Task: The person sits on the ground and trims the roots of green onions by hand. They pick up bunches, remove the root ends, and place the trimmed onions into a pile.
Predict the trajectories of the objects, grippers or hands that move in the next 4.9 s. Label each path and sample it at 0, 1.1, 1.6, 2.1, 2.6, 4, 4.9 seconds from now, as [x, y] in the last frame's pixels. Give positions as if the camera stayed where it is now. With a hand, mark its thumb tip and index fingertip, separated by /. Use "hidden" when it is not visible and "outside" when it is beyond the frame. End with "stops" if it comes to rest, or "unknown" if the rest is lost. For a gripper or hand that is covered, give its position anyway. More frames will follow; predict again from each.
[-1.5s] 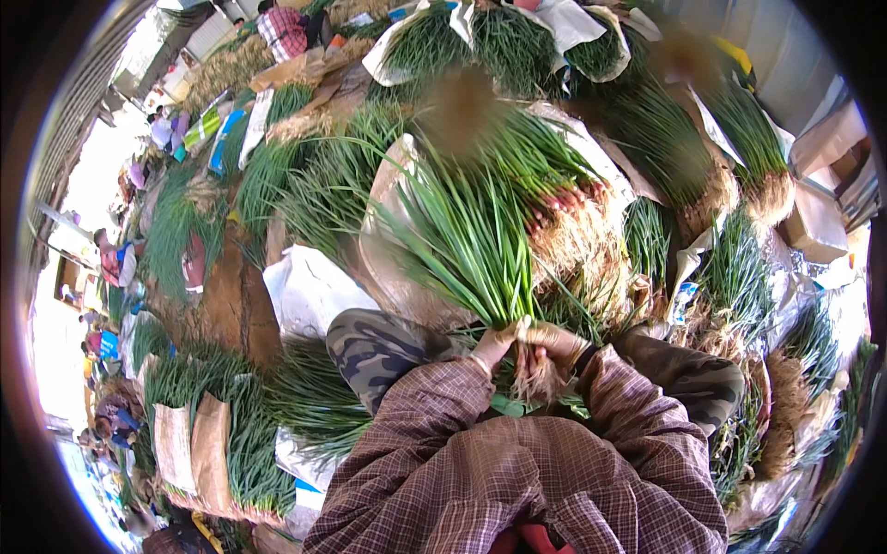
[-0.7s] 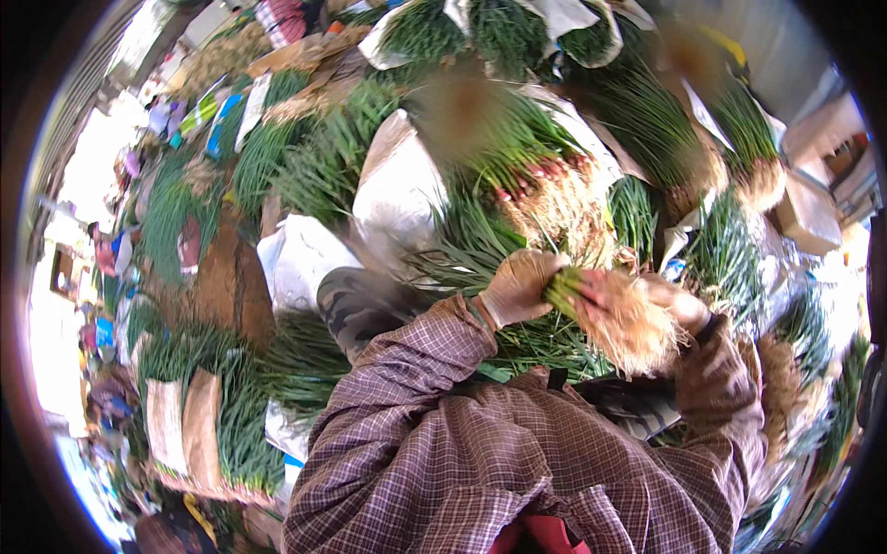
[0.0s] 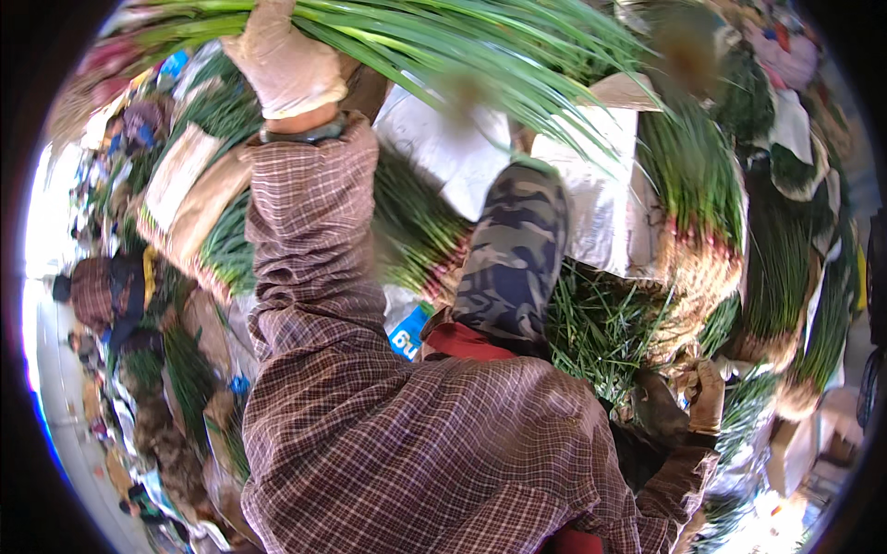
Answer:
thick bunch of green onions: [353, 28] [385, 258] hidden hidden hidden hidden hidden
bunch of green onions with red bulbs: hidden hidden hidden [645, 213] [637, 220] [637, 231] [636, 215]
left hand: outside [411, 292]/[416, 254] [594, 145]/[600, 128] [640, 228]/[648, 231] [633, 243]/[638, 241] [639, 247]/[642, 252] [641, 229]/[647, 234]
right hand: [704, 361]/[693, 362] [635, 386]/[632, 377] [677, 229]/[679, 229] [635, 263]/[648, 262] [656, 237]/[649, 238] [665, 239]/[658, 234] [640, 263]/[647, 261]

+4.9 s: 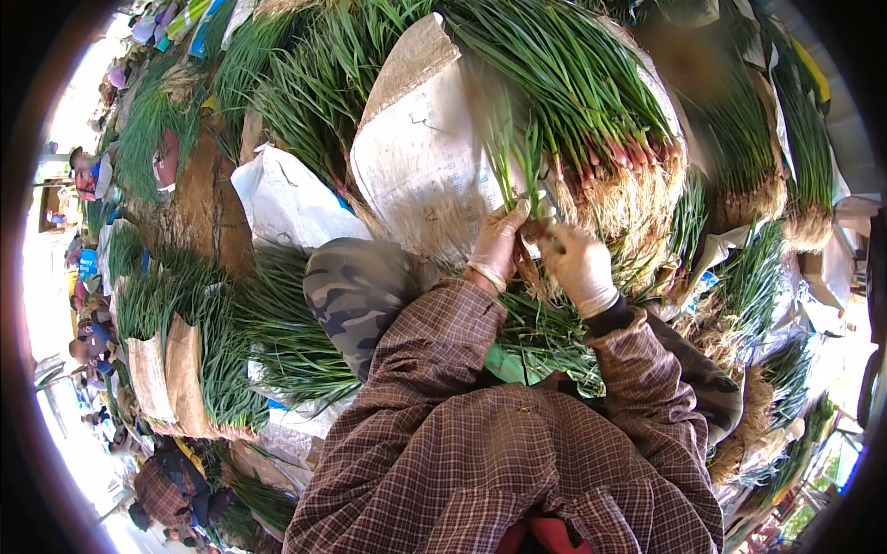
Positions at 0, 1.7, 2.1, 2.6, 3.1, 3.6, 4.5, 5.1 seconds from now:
bunch of green onions with red bulbs: [510, 187] [503, 189] [506, 190] [524, 192] [527, 198] [524, 190] [494, 187] [505, 180]
left hand: [522, 202]/[537, 197] [528, 212]/[540, 215] [533, 214]/[541, 209] [541, 211]/[544, 208] [544, 220]/[549, 231] [536, 214]/[547, 221] [518, 214]/[535, 217] [526, 219]/[532, 215]
right hand: [542, 239]/[552, 229] [564, 218]/[565, 208] [561, 189]/[570, 181] [567, 241]/[569, 245] [564, 208]/[556, 198] [565, 252]/[556, 250] [562, 192]/[569, 177] [712, 245]/[714, 234]

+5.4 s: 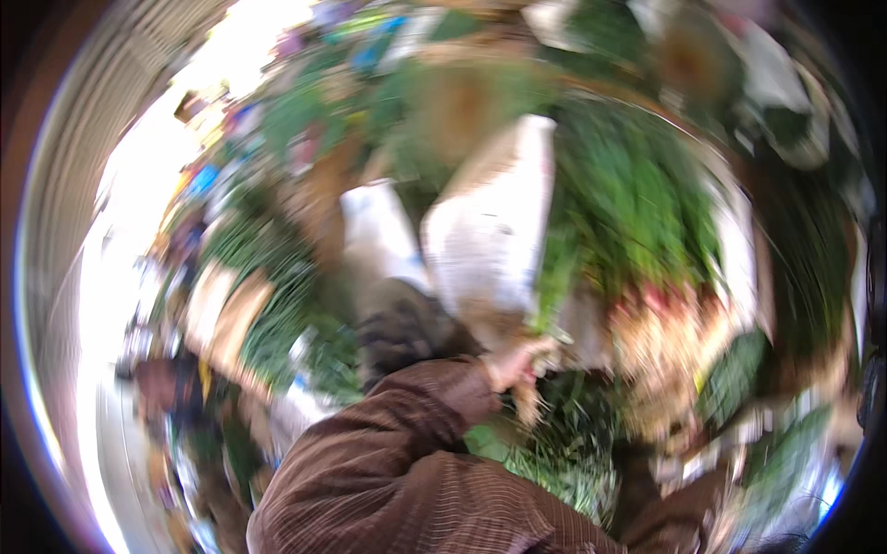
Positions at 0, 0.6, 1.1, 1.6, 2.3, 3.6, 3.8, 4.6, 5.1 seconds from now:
bunch of green onions with red bulbs: [552, 298] [552, 317] [504, 299] [536, 327] [524, 291] [532, 314] [545, 320] [518, 314] [476, 256]
left hand: [552, 341]/[562, 346] [564, 352]/[561, 368] [519, 338]/[522, 353] [544, 367]/[543, 383] [530, 323]/[550, 325] [551, 350]/[557, 347] [555, 354]/[554, 346] [524, 349]/[525, 356] [477, 306]/[511, 305]
right hand: [743, 395]/[744, 393] [743, 244]/[745, 223] [207, 238]/[211, 221] [507, 263]/[514, 255] [595, 324]/[603, 306] [588, 344]/[602, 347] [557, 380]/[571, 378] [589, 402]/[580, 393] [650, 301]/[656, 297]

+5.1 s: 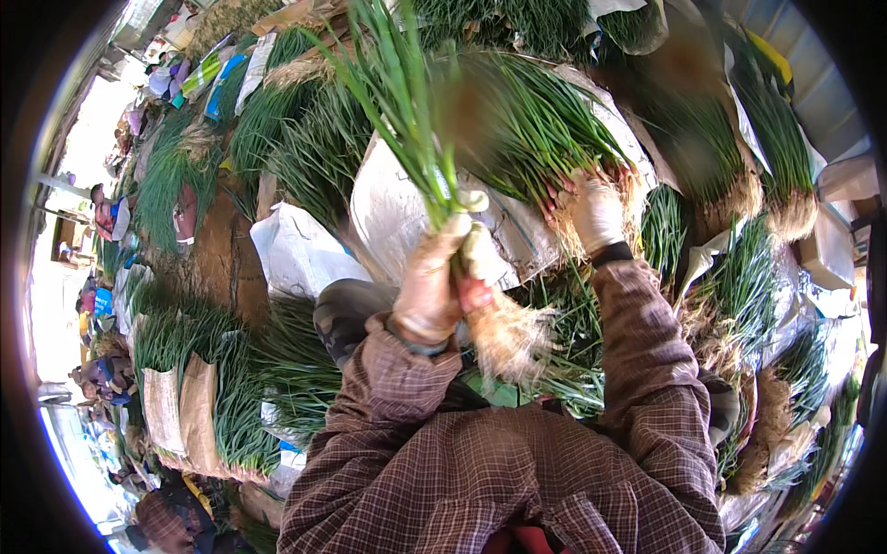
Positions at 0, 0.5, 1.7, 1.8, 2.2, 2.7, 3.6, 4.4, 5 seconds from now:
bunch of green onions with red bulbs: [432, 177] [491, 223] [470, 235] [478, 246] [495, 256] [489, 251] [486, 213] [503, 232] [480, 214]
left hand: [451, 219]/[477, 209] [517, 246]/[522, 248] [489, 258]/[495, 264] [500, 258]/[510, 255] [516, 274]/[525, 277] [516, 274]/[521, 272] [510, 236]/[530, 226] [522, 251]/[536, 258] [502, 235]/[516, 238]
right hand: [572, 192]/[575, 187] [532, 273]/[538, 260] [544, 269]/[538, 272] [546, 278]/[548, 276] [567, 274]/[560, 277] [566, 330]/[575, 305] [585, 200]/[588, 197] [540, 232]/[531, 233] [578, 267]/[574, 257]

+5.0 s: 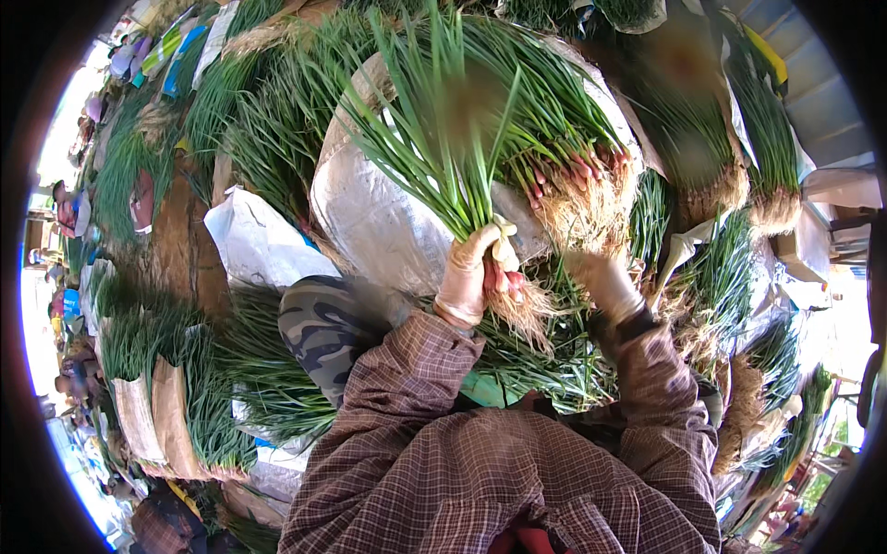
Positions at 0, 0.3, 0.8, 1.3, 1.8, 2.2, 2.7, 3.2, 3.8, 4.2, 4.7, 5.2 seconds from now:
bunch of green onions with red bulbs: [467, 201] [472, 210] [482, 229] [457, 225] [467, 244] [458, 241] [449, 228] [463, 246] [465, 246] [453, 238] [461, 236] [453, 238]
left hand: [491, 226]/[506, 230] [497, 235]/[515, 227] [520, 251]/[531, 256] [500, 251]/[505, 253] [493, 280]/[514, 278] [479, 270]/[496, 277] [485, 246]/[495, 260] [496, 269]/[511, 271] [499, 270]/[508, 270] [480, 262]/[492, 268] [501, 264]/[504, 273] [490, 266]/[497, 272]
right hand: [567, 258]/[562, 246] [563, 175]/[572, 157] [538, 244]/[543, 243] [548, 267]/[554, 268] [520, 233]/[503, 233] [571, 308]/[567, 304] [535, 208]/[541, 202] [514, 247]/[501, 259] [518, 246]/[513, 239] [539, 250]/[534, 227] [510, 253]/[510, 245] [538, 304]/[541, 295]

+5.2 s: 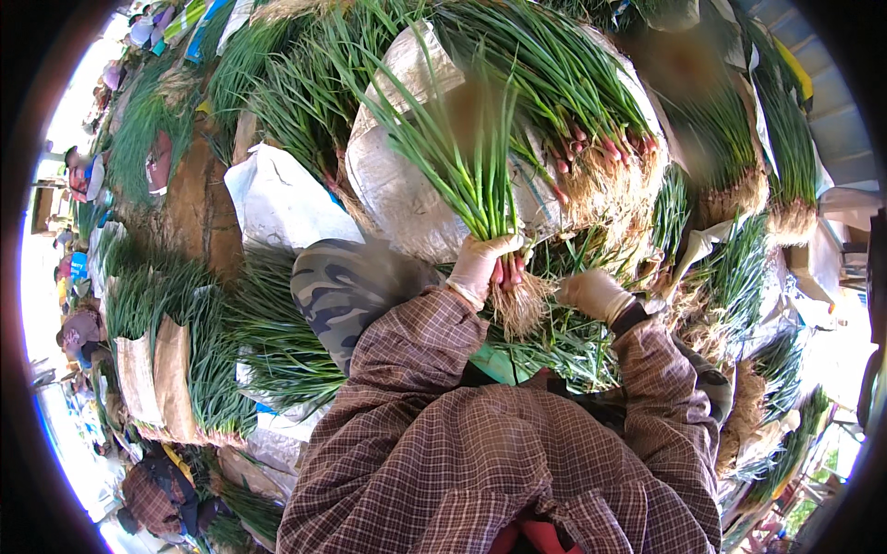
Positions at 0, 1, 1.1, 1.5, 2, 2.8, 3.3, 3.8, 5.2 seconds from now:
bunch of green onions with red bulbs: [484, 204] [480, 207] [493, 208] [498, 217] [498, 211] [474, 198] [499, 212] [490, 216] [474, 183]
left hand: [518, 235]/[525, 242] [510, 230]/[521, 221] [519, 229]/[529, 225] [524, 246]/[534, 247] [525, 241]/[533, 244] [512, 228]/[522, 230] [521, 242]/[537, 246] [520, 242]/[532, 246] [513, 222]/[522, 209]
right hand: [559, 281]/[562, 273] [567, 229]/[579, 226] [559, 251]/[567, 249] [537, 214]/[525, 218] [581, 237]/[570, 235] [557, 188]/[566, 183] [574, 243]/[566, 237] [593, 231]/[578, 235] [580, 170]/[586, 162]

